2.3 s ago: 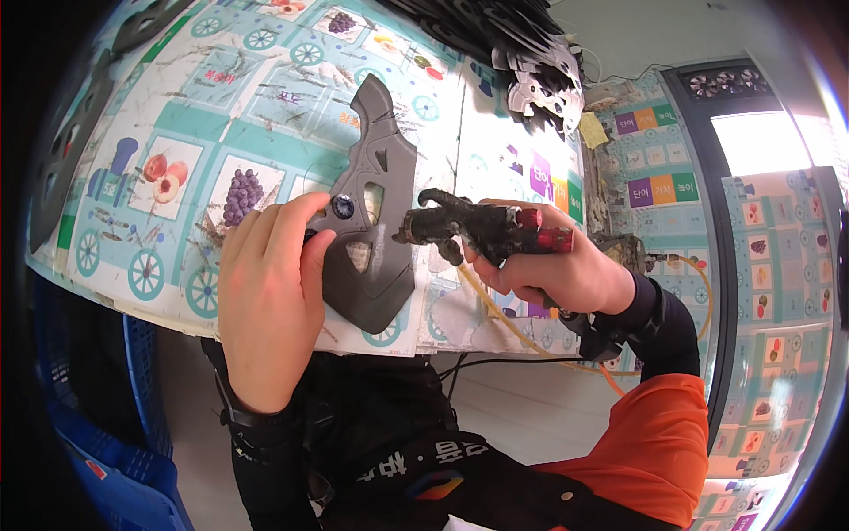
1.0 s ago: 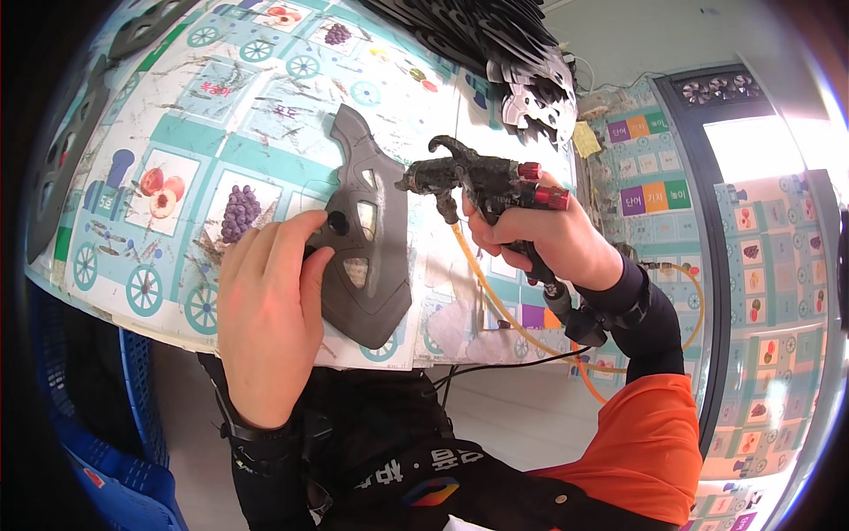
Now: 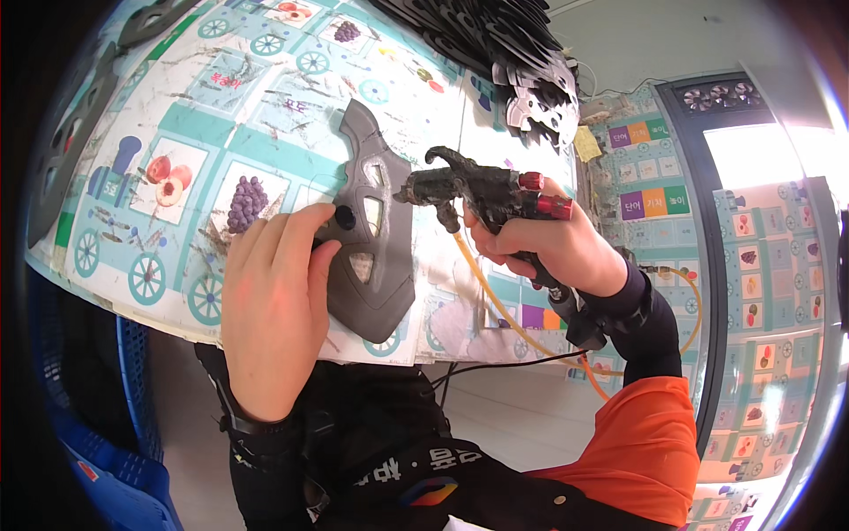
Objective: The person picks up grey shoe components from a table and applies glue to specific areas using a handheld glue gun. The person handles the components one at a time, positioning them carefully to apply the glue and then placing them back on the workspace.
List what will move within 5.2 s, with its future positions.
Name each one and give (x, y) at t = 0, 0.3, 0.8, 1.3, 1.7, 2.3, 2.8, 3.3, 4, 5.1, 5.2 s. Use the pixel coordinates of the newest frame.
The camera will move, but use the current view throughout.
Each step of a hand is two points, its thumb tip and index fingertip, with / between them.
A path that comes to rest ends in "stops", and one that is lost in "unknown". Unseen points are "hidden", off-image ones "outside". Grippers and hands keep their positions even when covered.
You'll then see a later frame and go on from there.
grey shoe component with cut-outs: (375, 223) (375, 223) (374, 223) (376, 222) (377, 222) (379, 220) (374, 210) (171, 158) hidden hidden hidden
black glue gun with red knobs: (488, 192) (492, 203) (476, 205) (480, 247) (475, 250) (469, 285) (542, 247) (534, 243) stops
grey shoe component with cut-outs: hidden hidden hidden hidden hidden hidden hidden outside outside outside (345, 106)
left hand: (321, 247)/(319, 211) (323, 248)/(324, 211) (322, 249)/(321, 212) (322, 247)/(320, 210) (325, 247)/(324, 210) (331, 250)/(325, 213) (325, 238)/(317, 196) (86, 198)/(77, 156) unknown
right hand: (496, 248)/(482, 244) (502, 257)/(481, 244) (486, 257)/(464, 244) (490, 288)/(466, 260) (481, 298)/(455, 239) (483, 321)/(453, 292) (551, 292)/(544, 246) (518, 286)/(535, 249) (515, 337)/(515, 327) (512, 338)/(520, 327) (539, 333)/(551, 306)

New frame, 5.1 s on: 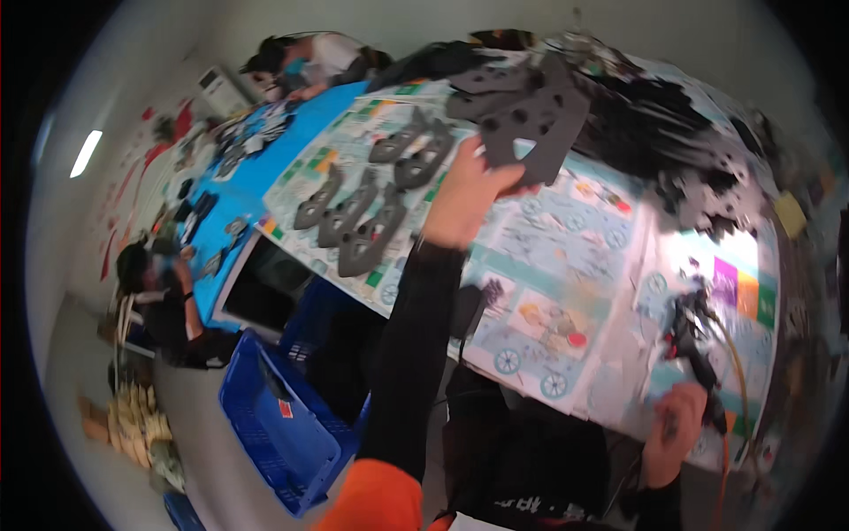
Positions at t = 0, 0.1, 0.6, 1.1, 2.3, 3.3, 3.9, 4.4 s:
black glue gun with red knobs: (692, 332) (692, 332) (683, 320) (674, 303) (655, 316) (684, 330) (677, 334) (677, 335)
grey shoe component with cut-outs: (536, 126) (528, 238) (541, 313) (569, 309) (571, 310) (559, 316) (559, 316) (551, 318)
left hand: (505, 165)/(491, 137) (513, 291)/(479, 232) (508, 322)/(490, 290) (543, 325)/(540, 306) (549, 317)/(542, 304) (540, 318)/(534, 306) (536, 320)/(529, 306) (511, 320)/(491, 272)
right hand: (661, 415)/(665, 404) (673, 409)/(681, 382) (679, 359)/(701, 310) (683, 344)/(661, 311) (663, 351)/(658, 317) (671, 356)/(701, 322) (686, 362)/(695, 324) (687, 362)/(695, 326)

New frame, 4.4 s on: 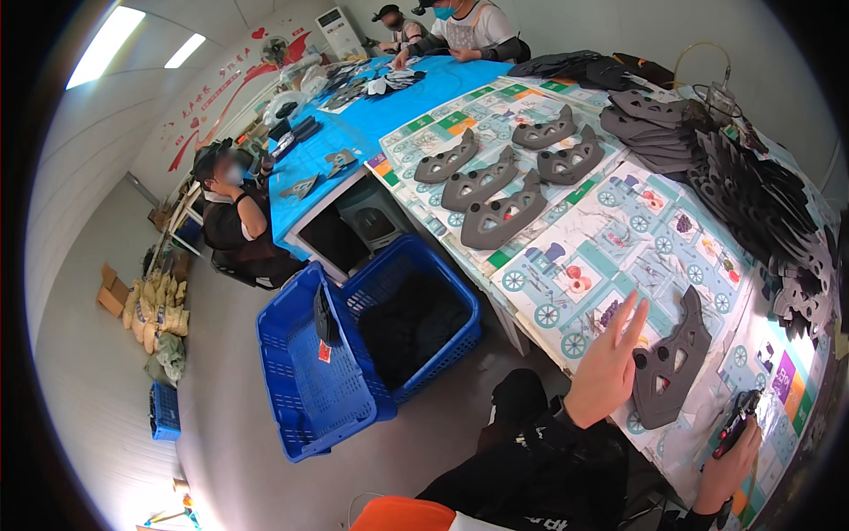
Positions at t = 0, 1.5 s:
left hand: (631, 350)/(642, 299) (634, 353)/(654, 336)

